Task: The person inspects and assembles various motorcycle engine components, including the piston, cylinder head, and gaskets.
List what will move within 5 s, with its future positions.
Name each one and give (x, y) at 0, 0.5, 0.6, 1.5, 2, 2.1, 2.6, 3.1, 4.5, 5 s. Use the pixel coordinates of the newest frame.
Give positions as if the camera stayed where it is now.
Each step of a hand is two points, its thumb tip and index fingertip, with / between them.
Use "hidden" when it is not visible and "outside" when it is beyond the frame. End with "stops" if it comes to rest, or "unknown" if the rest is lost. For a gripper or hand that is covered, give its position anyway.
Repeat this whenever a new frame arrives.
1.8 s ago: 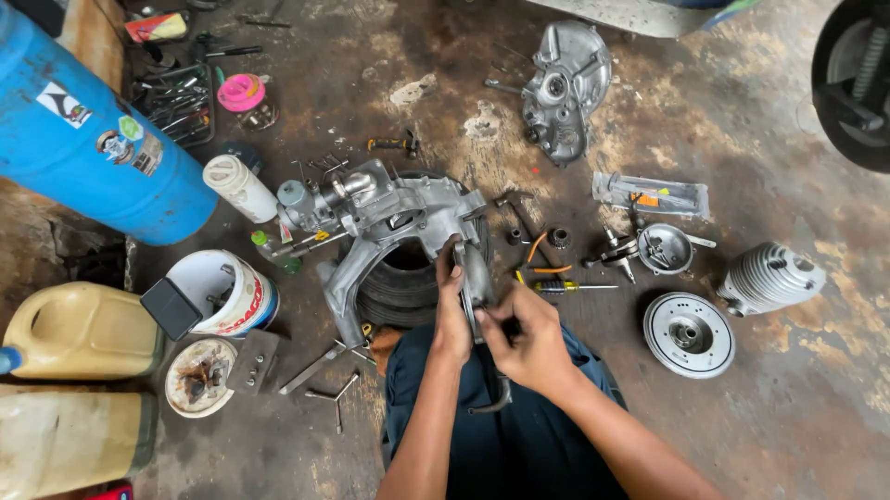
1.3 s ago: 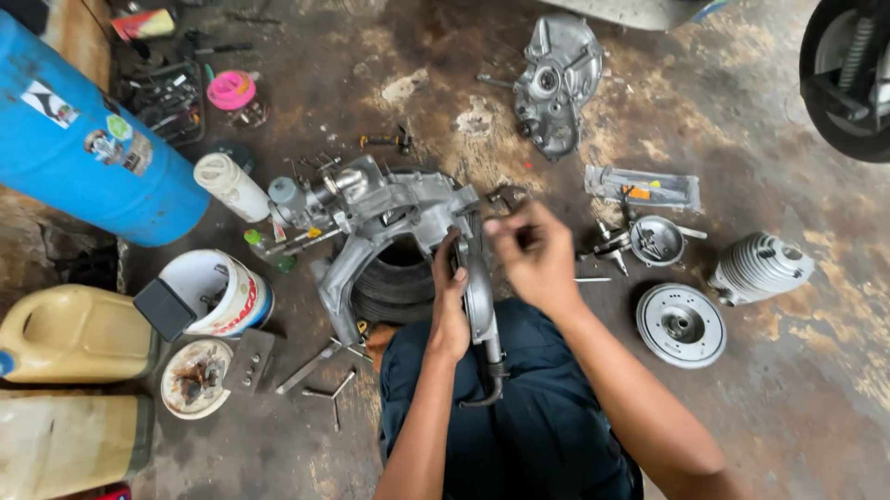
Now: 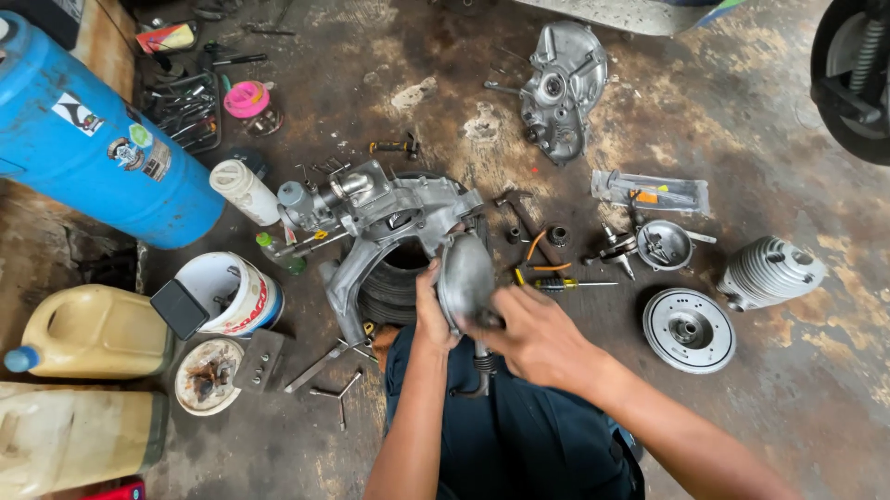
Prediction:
round silver clutch cover: (466, 282) (440, 262) (440, 264) (442, 286) (454, 297) (454, 298) (498, 306) (510, 315) stops
small gray sandpaper piece: (488, 318) (570, 260) (565, 258) (543, 263) (535, 290) (530, 292) (535, 295) (536, 262) (531, 260) (538, 265)
left hand: (431, 263)/(457, 230) (363, 262)/(455, 198) (368, 257)/(451, 201) (384, 284)/(438, 236) (386, 301)/(428, 261) (388, 300)/(434, 261) (523, 338)/(481, 253) (532, 342)/(493, 261) (535, 339)/(497, 258) (534, 338)/(499, 257)
right hand: (502, 333)/(459, 308) (570, 269)/(583, 239) (563, 267)/(567, 245) (539, 273)/(543, 253) (530, 294)/(536, 282) (525, 300)/(528, 286) (526, 301)/(533, 289) (534, 275)/(539, 256) (531, 270)/(540, 259) (529, 277)/(542, 266)

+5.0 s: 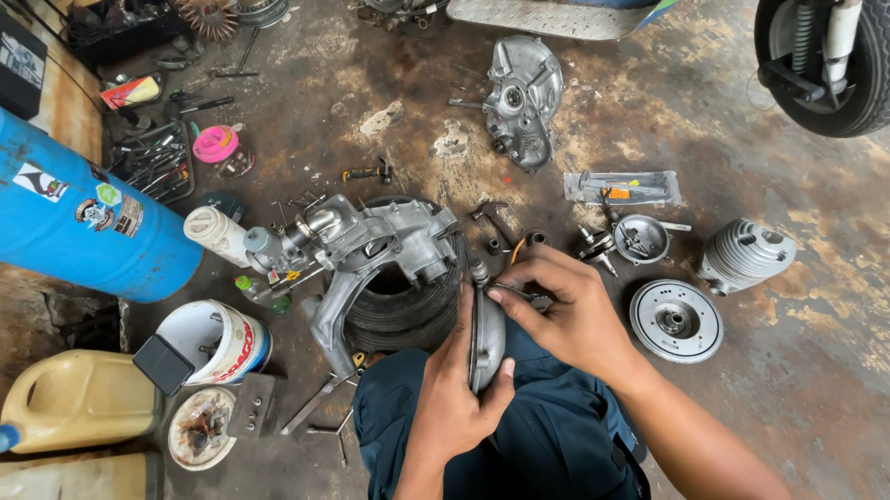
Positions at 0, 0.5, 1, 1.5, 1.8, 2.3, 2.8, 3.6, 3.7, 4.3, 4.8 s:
right hand: (495, 301)/(507, 288) (504, 297)/(507, 281) (503, 298)/(508, 281) (502, 297)/(508, 283) (502, 295)/(505, 279) (505, 299)/(507, 283) (508, 304)/(493, 290) (520, 319)/(491, 319) (514, 331)/(487, 332) (517, 308)/(485, 310) (516, 310)/(481, 316)

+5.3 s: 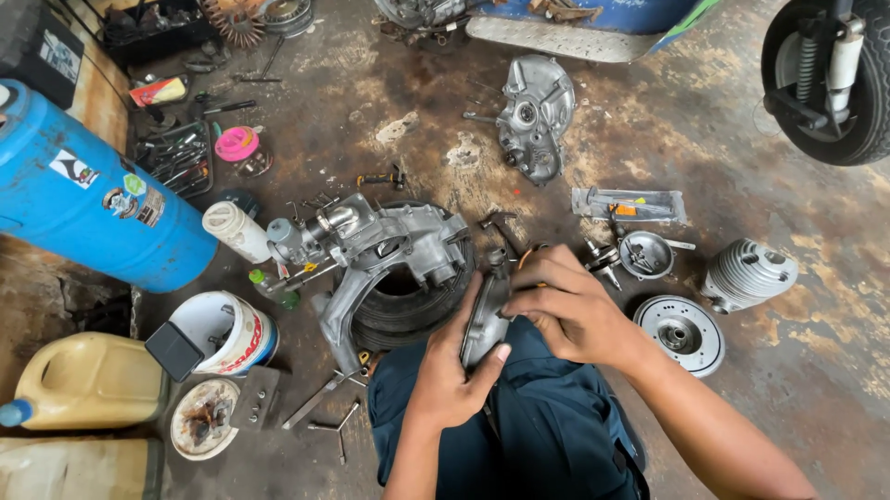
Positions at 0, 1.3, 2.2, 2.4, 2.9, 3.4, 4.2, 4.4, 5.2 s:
round silver clutch cover: (487, 319) (495, 321) (457, 305) (463, 299) (467, 300) (471, 298) (427, 291) (400, 290) (424, 296)
small gray sandpaper piece: hidden hidden (482, 306) (481, 304) (484, 306) (481, 314) (529, 262) (515, 257) (503, 288)
left hand: (504, 346)/(475, 275) (511, 345)/(491, 278) (483, 340)/(430, 273) (489, 327)/(439, 268) (487, 328)/(444, 271) (482, 323)/(449, 268) (425, 310)/(392, 274) (345, 309)/(351, 269) (382, 295)/(368, 274)
right hand: (518, 314)/(509, 310) (540, 314)/(507, 315) (484, 322)/(487, 308) (482, 321)/(504, 316) (483, 320)/(505, 316) (480, 329)/(499, 322) (528, 268)/(529, 269) (515, 261)/(517, 258) (494, 297)/(498, 290)

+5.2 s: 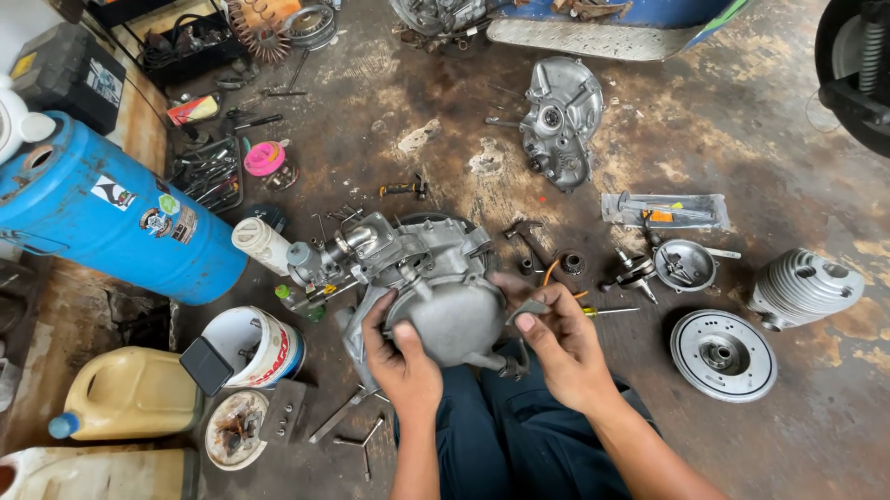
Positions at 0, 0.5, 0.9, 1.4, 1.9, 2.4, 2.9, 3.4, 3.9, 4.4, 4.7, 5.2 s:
round silver clutch cover: (448, 319) (441, 326) (460, 326) (463, 328) (466, 334) (463, 334) (464, 336) (464, 333) (464, 337) (456, 345) (443, 328) (459, 329)
small gray sandpaper piece: (530, 310) (513, 312) (515, 297) (505, 311) (507, 315) (504, 312) (508, 317) (533, 299) (516, 302) (525, 310) (514, 305) (514, 307)
left hand: (405, 319)/(391, 297) (404, 298)/(401, 282) (458, 293)/(424, 291) (457, 297)/(426, 296) (463, 304)/(429, 306) (460, 305)/(427, 307) (459, 307)/(426, 307) (459, 305)/(426, 305) (443, 308)/(425, 313) (443, 328)/(418, 327) (461, 344)/(413, 336) (475, 348)/(432, 339)
right hand: (520, 320)/(524, 311) (512, 322)/(514, 311) (514, 311)/(522, 299) (508, 319)/(517, 310) (508, 317)/(516, 309) (505, 315)/(513, 309) (509, 320)/(517, 313) (535, 304)/(547, 297) (520, 312)/(526, 299) (521, 318)/(519, 309) (517, 314)/(519, 303) (508, 312)/(516, 302)

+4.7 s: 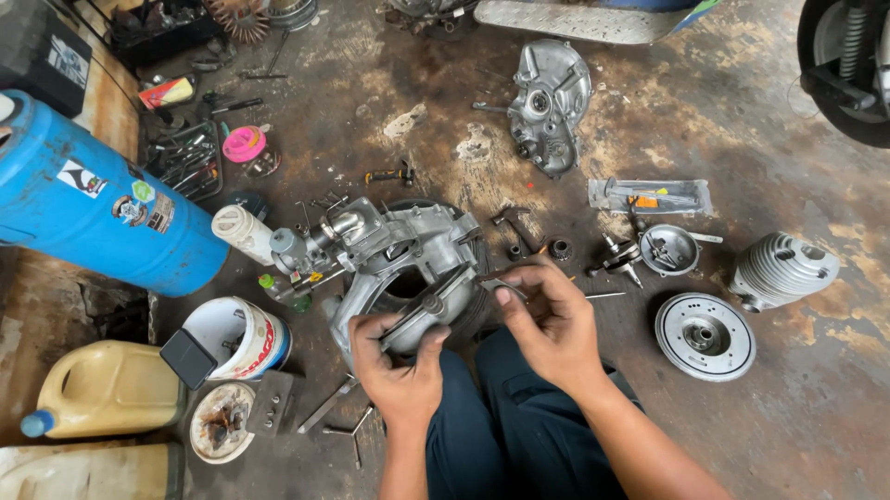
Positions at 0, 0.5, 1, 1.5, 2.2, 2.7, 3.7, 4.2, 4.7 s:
round silver clutch cover: (430, 311) (446, 312) (449, 311) (449, 311) (455, 310) (455, 308) (452, 302) (455, 315) (455, 316)
small gray sandpaper piece: (502, 286) (502, 288) (500, 288) (482, 299) (495, 298) (514, 288) (509, 316) (506, 303) (495, 299)
left hand: (448, 326)/(398, 319) (462, 331)/(418, 323) (465, 332)/(424, 321) (465, 326)/(428, 319) (472, 326)/(438, 320) (464, 329)/(430, 319) (457, 319)/(427, 312) (468, 331)/(436, 318) (471, 327)/(441, 319)
right hand: (505, 295)/(507, 284) (496, 293)/(504, 283) (491, 295)/(496, 279) (484, 307)/(487, 289) (494, 297)/(498, 285) (514, 293)/(518, 286) (499, 331)/(500, 321) (497, 307)/(500, 294) (490, 305)/(492, 290)

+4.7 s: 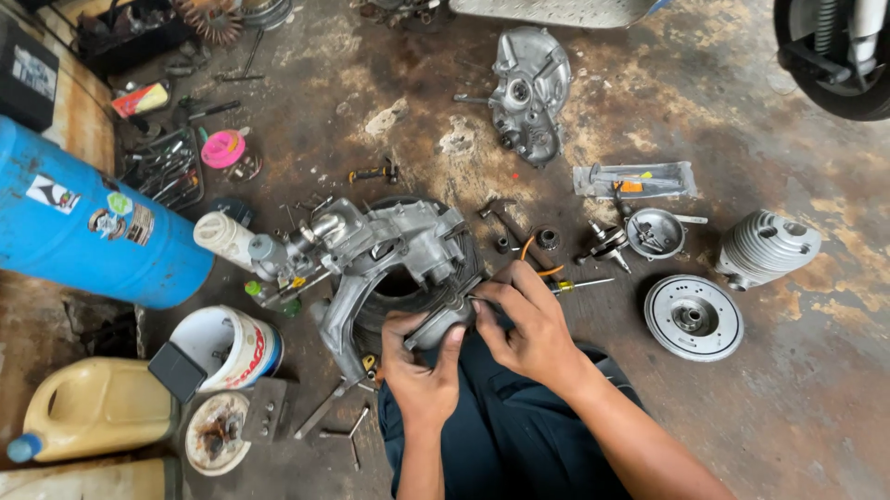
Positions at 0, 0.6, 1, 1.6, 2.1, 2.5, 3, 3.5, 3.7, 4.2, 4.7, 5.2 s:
round silver clutch cover: (444, 317) (442, 315) (440, 305) (448, 317) (456, 335) (464, 344) (464, 344) (453, 329) (449, 328) (452, 329) (452, 329) (459, 331)
small gray sandpaper piece: (481, 299) (476, 300) (531, 288) (515, 292) (509, 296) (504, 299) (499, 303) (528, 283) (502, 303) stops
left hand: (460, 327)/(429, 321) (460, 325)/(428, 318) (447, 321)/(417, 313) (459, 350)/(420, 335) (473, 361)/(438, 353) (480, 362)/(449, 357) (476, 357)/(456, 353) (473, 357)/(450, 355) (472, 356)/(447, 353) (476, 356)/(449, 355) stops
right hand: (477, 305)/(477, 290) (472, 309)/(473, 294) (535, 298)/(527, 290) (511, 300)/(511, 293) (508, 307)/(512, 296) (505, 309)/(506, 302) (511, 307)/(513, 300) (529, 291)/(536, 289) (509, 312)/(514, 306) (498, 313)/(508, 311) stops

